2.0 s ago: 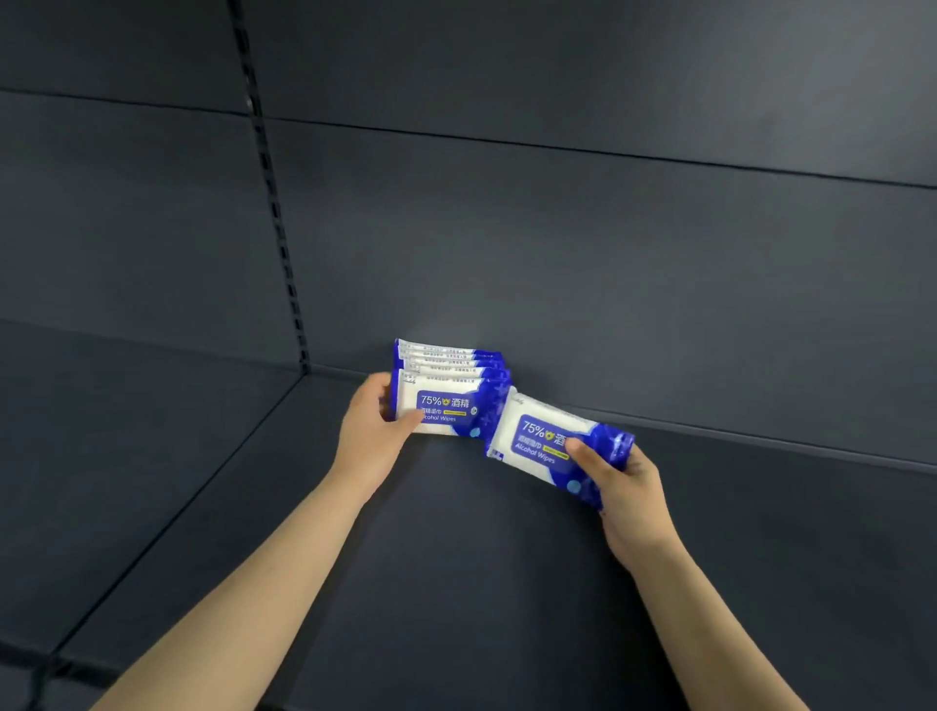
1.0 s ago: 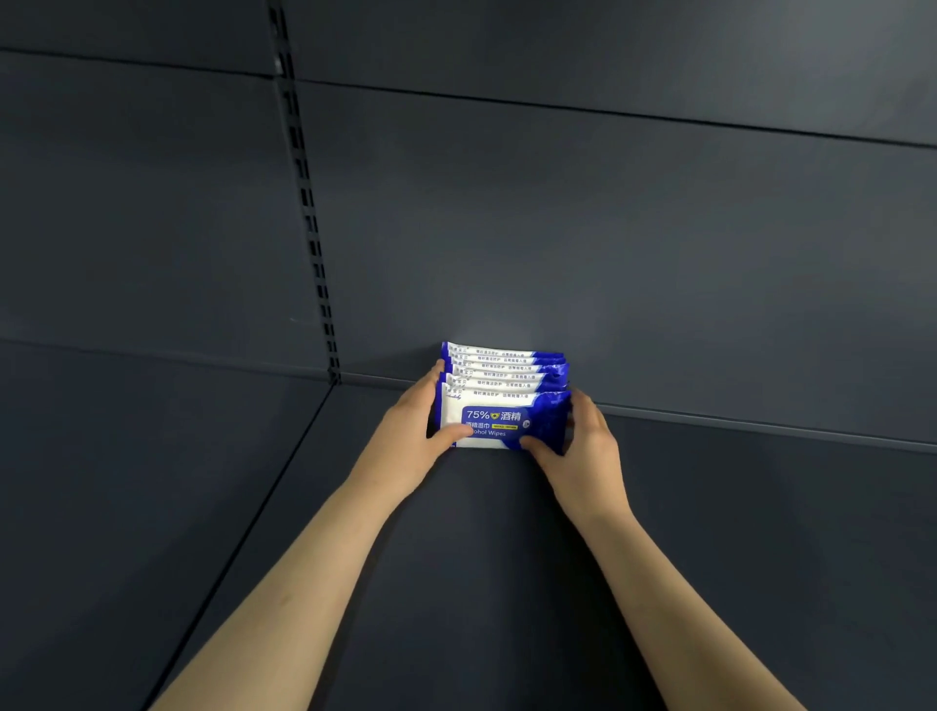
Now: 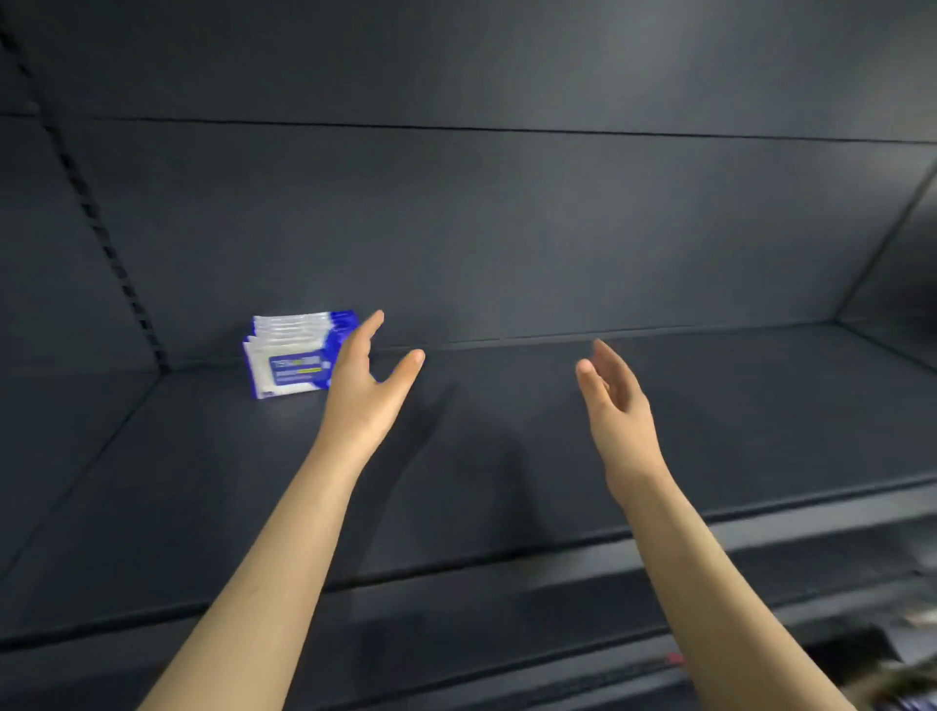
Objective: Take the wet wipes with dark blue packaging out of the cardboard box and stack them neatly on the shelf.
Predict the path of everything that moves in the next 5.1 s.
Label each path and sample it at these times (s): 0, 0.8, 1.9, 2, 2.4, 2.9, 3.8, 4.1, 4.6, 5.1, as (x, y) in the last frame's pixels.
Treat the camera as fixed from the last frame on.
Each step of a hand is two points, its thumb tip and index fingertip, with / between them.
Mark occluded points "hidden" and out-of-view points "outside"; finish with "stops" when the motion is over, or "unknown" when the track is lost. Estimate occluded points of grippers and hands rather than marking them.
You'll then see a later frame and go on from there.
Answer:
dark blue wet wipes pack: hidden outside outside outside outside outside outside outside (470, 641) (332, 492)
dark blue wet wipes pack: hidden outside outside outside outside outside outside outside (630, 567) (490, 440)
left hand: (416, 349)/(380, 306) outside outside outside outside outside outside (890, 683)/(873, 676) (406, 662)/(396, 686) (296, 516)/(275, 493)
right hand: (582, 361)/(594, 336) outside outside outside outside outside outside outside (634, 562)/(627, 541) (493, 433)/(499, 423)

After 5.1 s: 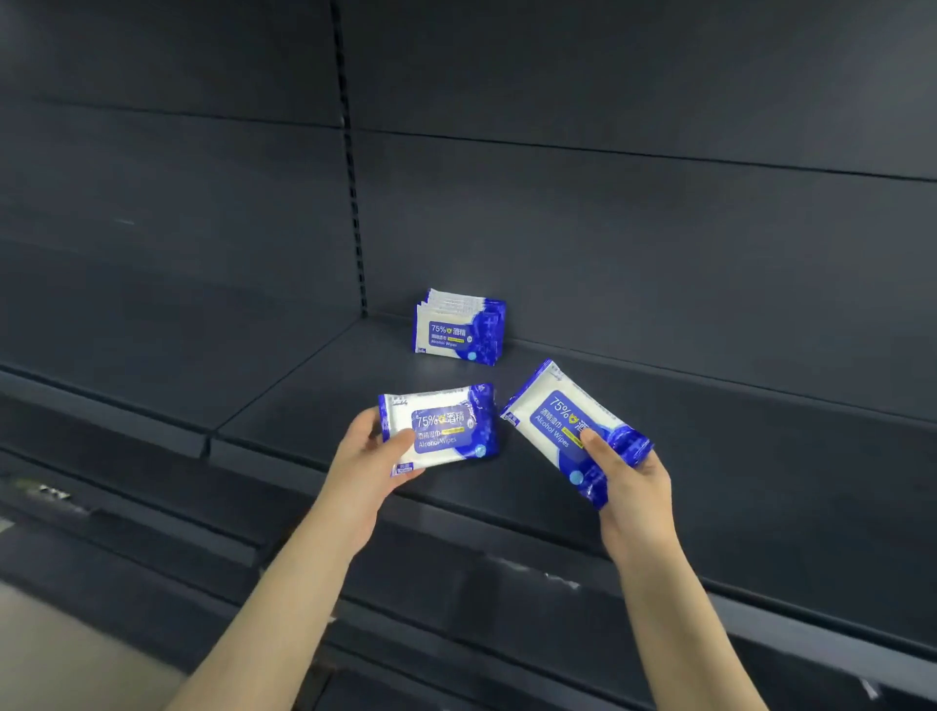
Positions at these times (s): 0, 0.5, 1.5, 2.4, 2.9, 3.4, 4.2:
dark blue wet wipes pack: (439, 427) (455, 355) (441, 319) hidden hidden hidden hidden
dark blue wet wipes pack: (575, 431) (552, 370) (449, 339) stops
left hand: (410, 433)/(402, 412) (428, 357)/(424, 343) (411, 319)/(409, 303) (447, 306)/(438, 275) outside outside outside
right hand: (583, 428)/(594, 424) (556, 370)/(563, 365) (460, 341)/(475, 328) (577, 336)/(594, 327) outside unknown

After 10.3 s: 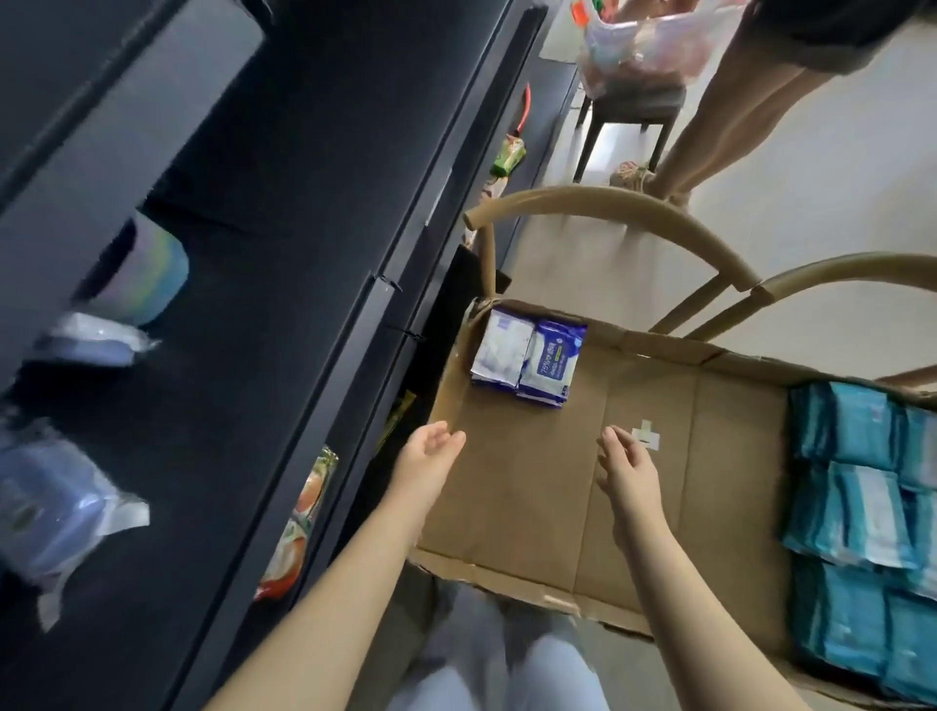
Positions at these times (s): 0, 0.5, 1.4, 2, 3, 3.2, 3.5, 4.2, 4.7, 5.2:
dark blue wet wipes pack: (502, 347) (504, 345) (467, 415) hidden hidden hidden hidden hidden hidden hidden
dark blue wet wipes pack: (552, 361) (552, 355) (588, 404) outside hidden hidden hidden hidden hidden hidden
left hand: (463, 431)/(448, 420) (493, 352)/(477, 358) (439, 433)/(440, 420) unknown
right hand: (604, 427)/(605, 424) (566, 351)/(572, 357) (604, 381)/(591, 381) outside unknown

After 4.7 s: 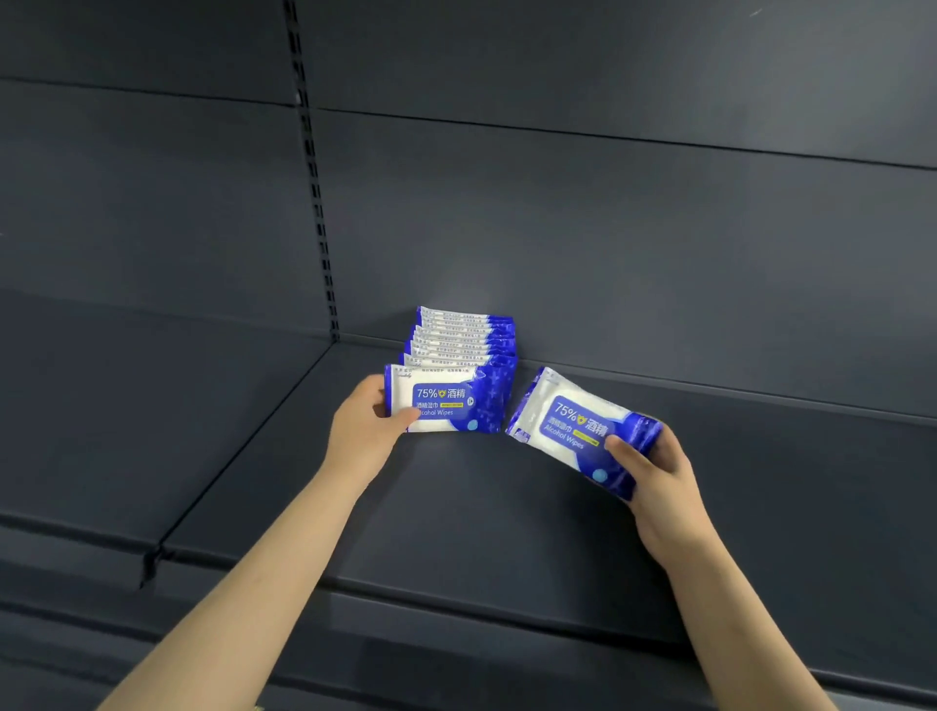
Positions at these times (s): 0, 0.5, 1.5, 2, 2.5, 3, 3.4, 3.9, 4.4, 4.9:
dark blue wet wipes pack: (445, 399) (451, 372) hidden hidden hidden hidden hidden hidden hidden hidden
dark blue wet wipes pack: (584, 431) (456, 407) stops
left hand: (415, 409)/(400, 384) (406, 379)/(406, 355) (396, 401)/(369, 367) (703, 562)/(661, 497) outside outside outside outside outside outside
right hand: (607, 439)/(612, 423) (476, 407)/(494, 398) (548, 408)/(558, 391) outside unknown

